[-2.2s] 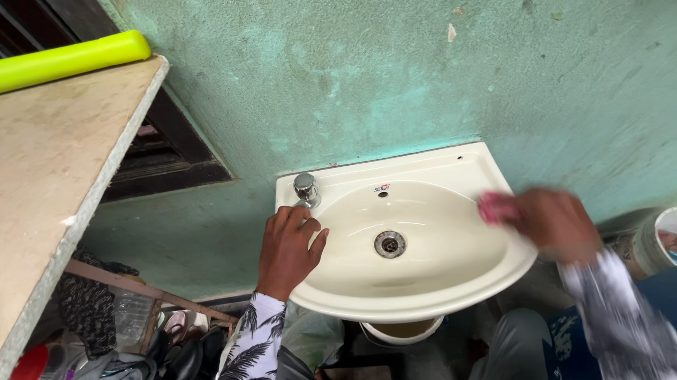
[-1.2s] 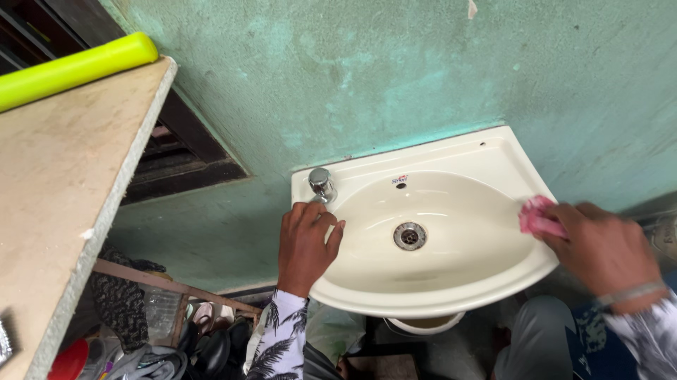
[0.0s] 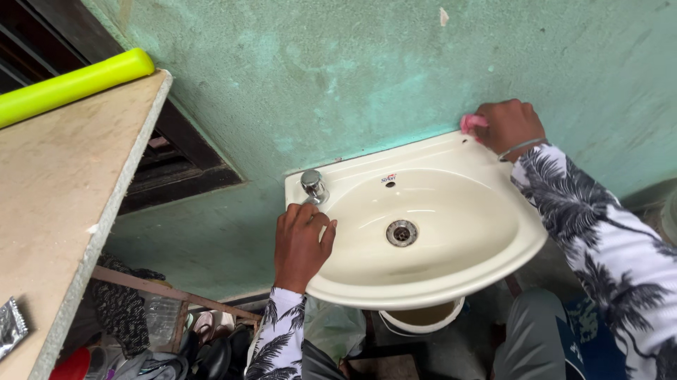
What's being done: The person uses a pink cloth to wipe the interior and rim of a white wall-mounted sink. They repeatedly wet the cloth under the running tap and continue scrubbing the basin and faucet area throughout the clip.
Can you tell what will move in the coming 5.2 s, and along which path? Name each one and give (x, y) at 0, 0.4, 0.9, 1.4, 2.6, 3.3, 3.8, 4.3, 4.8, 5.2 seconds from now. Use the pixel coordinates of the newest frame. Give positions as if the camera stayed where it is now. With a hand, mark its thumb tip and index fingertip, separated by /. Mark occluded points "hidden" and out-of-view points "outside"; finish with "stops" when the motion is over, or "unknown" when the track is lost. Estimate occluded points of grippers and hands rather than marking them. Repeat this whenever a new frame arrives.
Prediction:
pink cloth: (472, 125) (505, 185) (495, 167) (487, 124) (514, 196) (484, 157) (464, 265) (534, 200) (516, 272) (528, 191)
right hand: (474, 132)/(478, 127) (500, 191)/(499, 190) (497, 174)/(496, 166) (487, 130)/(493, 128) (514, 203)/(511, 196) (485, 166)/(482, 159) (465, 275)/(459, 259) (544, 215)/(530, 191) (539, 298)/(504, 266) (547, 214)/(520, 190)

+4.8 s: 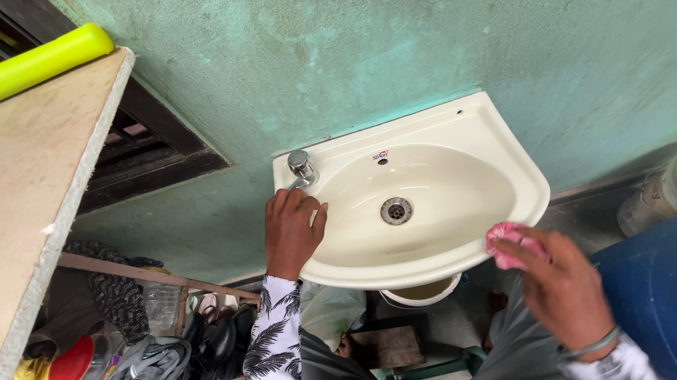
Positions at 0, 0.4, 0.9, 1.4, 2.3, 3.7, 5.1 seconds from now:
pink cloth: (510, 245) (523, 162) (479, 241) (422, 270) (484, 246) (347, 261) (429, 263)
left hand: (325, 205)/(317, 209) (325, 206)/(317, 209) (322, 204)/(318, 210) (412, 292)/(405, 262) (503, 281)/(484, 243) (354, 271)/(343, 256) (426, 273)/(424, 254)
right hand: (533, 271)/(497, 240) (543, 184)/(515, 161) (493, 264)/(480, 234) (421, 287)/(418, 238) (470, 187)/(468, 175) (443, 208)/(455, 200) (449, 189)/(466, 196)

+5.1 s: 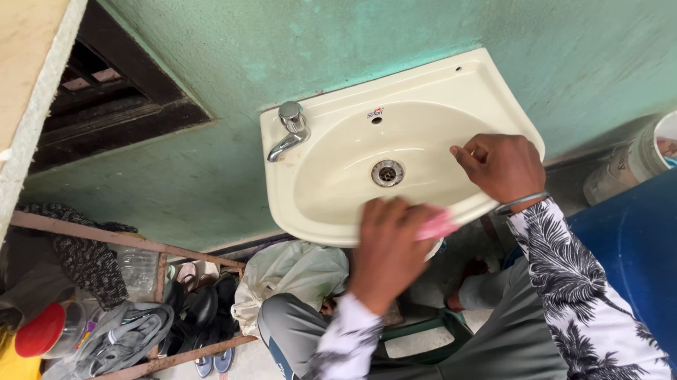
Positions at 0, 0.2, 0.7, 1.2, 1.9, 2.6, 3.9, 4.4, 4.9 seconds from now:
pink cloth: (436, 224) (466, 219) (295, 225) (416, 233) (309, 203) (382, 210) (342, 228) (355, 242) (282, 195)
left hand: (432, 234)/(432, 214) (468, 224)/(460, 205) (293, 242)/(283, 216) (411, 248)/(407, 218) (306, 215)/(299, 198) (373, 220)/(368, 203) (340, 245)/(332, 220) (353, 269)/(346, 234) (276, 211)/(271, 186)
right hand: (454, 151)/(470, 159) (454, 153)/(469, 160) (451, 160)/(466, 164) (448, 162)/(464, 163) (451, 164)/(465, 163) (451, 162)/(466, 163) (454, 172)/(470, 173) (407, 201)/(403, 166) (292, 173)/(271, 147)

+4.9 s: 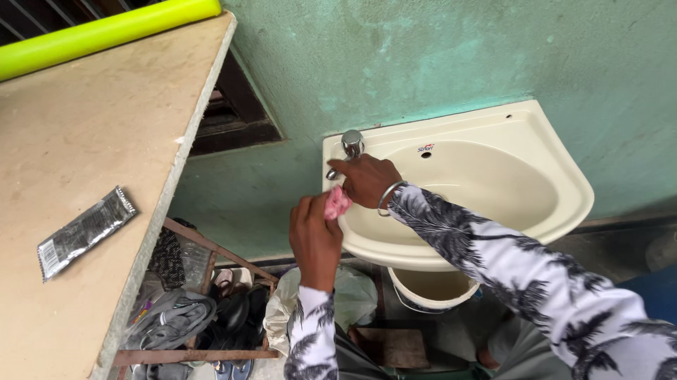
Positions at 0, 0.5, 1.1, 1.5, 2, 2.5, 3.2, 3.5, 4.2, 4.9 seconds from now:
pink cloth: (336, 203) (337, 196) (345, 173) (347, 165) (349, 174) (356, 169) (350, 175) (342, 184) (340, 206) (338, 175)
left hand: (329, 216)/(328, 193) (328, 208)/(328, 189) (343, 193)/(340, 178) (339, 174)/(341, 158) (344, 188)/(342, 172) (355, 174)/(354, 163) (354, 183)/(346, 177) (340, 187)/(334, 185) (336, 217)/(332, 200) (339, 179)/(331, 170)
right hand: (345, 186)/(329, 162) (363, 205)/(358, 178) (372, 177)/(360, 166) (375, 174)/(364, 164) (378, 171)/(364, 162) stops

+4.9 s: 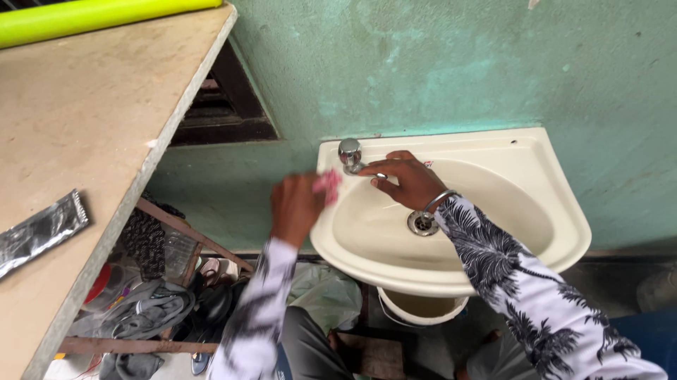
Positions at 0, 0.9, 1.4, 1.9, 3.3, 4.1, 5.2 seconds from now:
pink cloth: (328, 187) (328, 206) (329, 151) (331, 174) (333, 159) (338, 177) (341, 193)
left hand: (329, 191)/(322, 181) (321, 207)/(319, 198) (326, 154)/(325, 148) (330, 179)/(324, 177) (337, 161)/(333, 150) (338, 185)/(336, 171) (337, 201)/(341, 187)
right hand: (372, 184)/(360, 175) (371, 185)/(359, 172) (374, 186)/(360, 172) (374, 191)/(357, 173) (374, 197)/(358, 172) stops

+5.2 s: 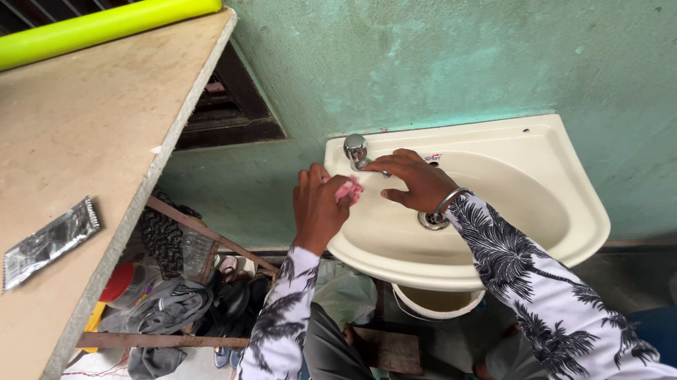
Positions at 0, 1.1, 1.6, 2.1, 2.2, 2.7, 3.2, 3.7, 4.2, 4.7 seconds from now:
pink cloth: (350, 190) (339, 217) (336, 217) (423, 268) (438, 269) (324, 201) (375, 258) (370, 247) (378, 252) (400, 258)
chrome swivel tap: (359, 154) (360, 158) (358, 158) (356, 158) (355, 159) (355, 158) (356, 157) (356, 159) (355, 168) (350, 169)
left hand: (346, 198)/(350, 184) (343, 225)/(342, 215) (341, 224)/(334, 210) (424, 271)/(410, 254) (439, 278)/(427, 265) (324, 213)/(322, 195) (376, 265)/(374, 251) (375, 255)/(366, 241) (371, 264)/(365, 244) (388, 263)/(391, 248)
right hand: (383, 197)/(366, 168) (383, 198)/(365, 168) (382, 201)/(364, 170) (381, 202)/(363, 170) (381, 201)/(364, 169) (381, 200)/(363, 169) (381, 201)/(363, 168) (380, 200)/(362, 168) (378, 214)/(361, 179) (397, 294)/(387, 237)

